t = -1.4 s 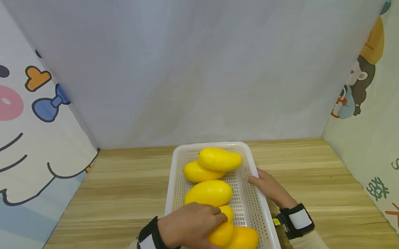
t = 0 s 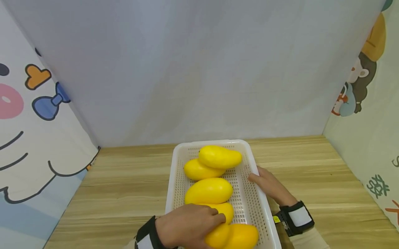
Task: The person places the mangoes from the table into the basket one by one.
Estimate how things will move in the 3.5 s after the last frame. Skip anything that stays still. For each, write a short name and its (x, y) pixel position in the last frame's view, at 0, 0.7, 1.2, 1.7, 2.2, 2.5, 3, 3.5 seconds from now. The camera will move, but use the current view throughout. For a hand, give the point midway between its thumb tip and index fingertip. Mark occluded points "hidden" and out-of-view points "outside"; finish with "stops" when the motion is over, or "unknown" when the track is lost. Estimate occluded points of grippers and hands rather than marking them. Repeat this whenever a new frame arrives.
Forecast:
left hand: (218, 234) (217, 233) (217, 232) (217, 233) (216, 231) (215, 232) (214, 225) (206, 201)

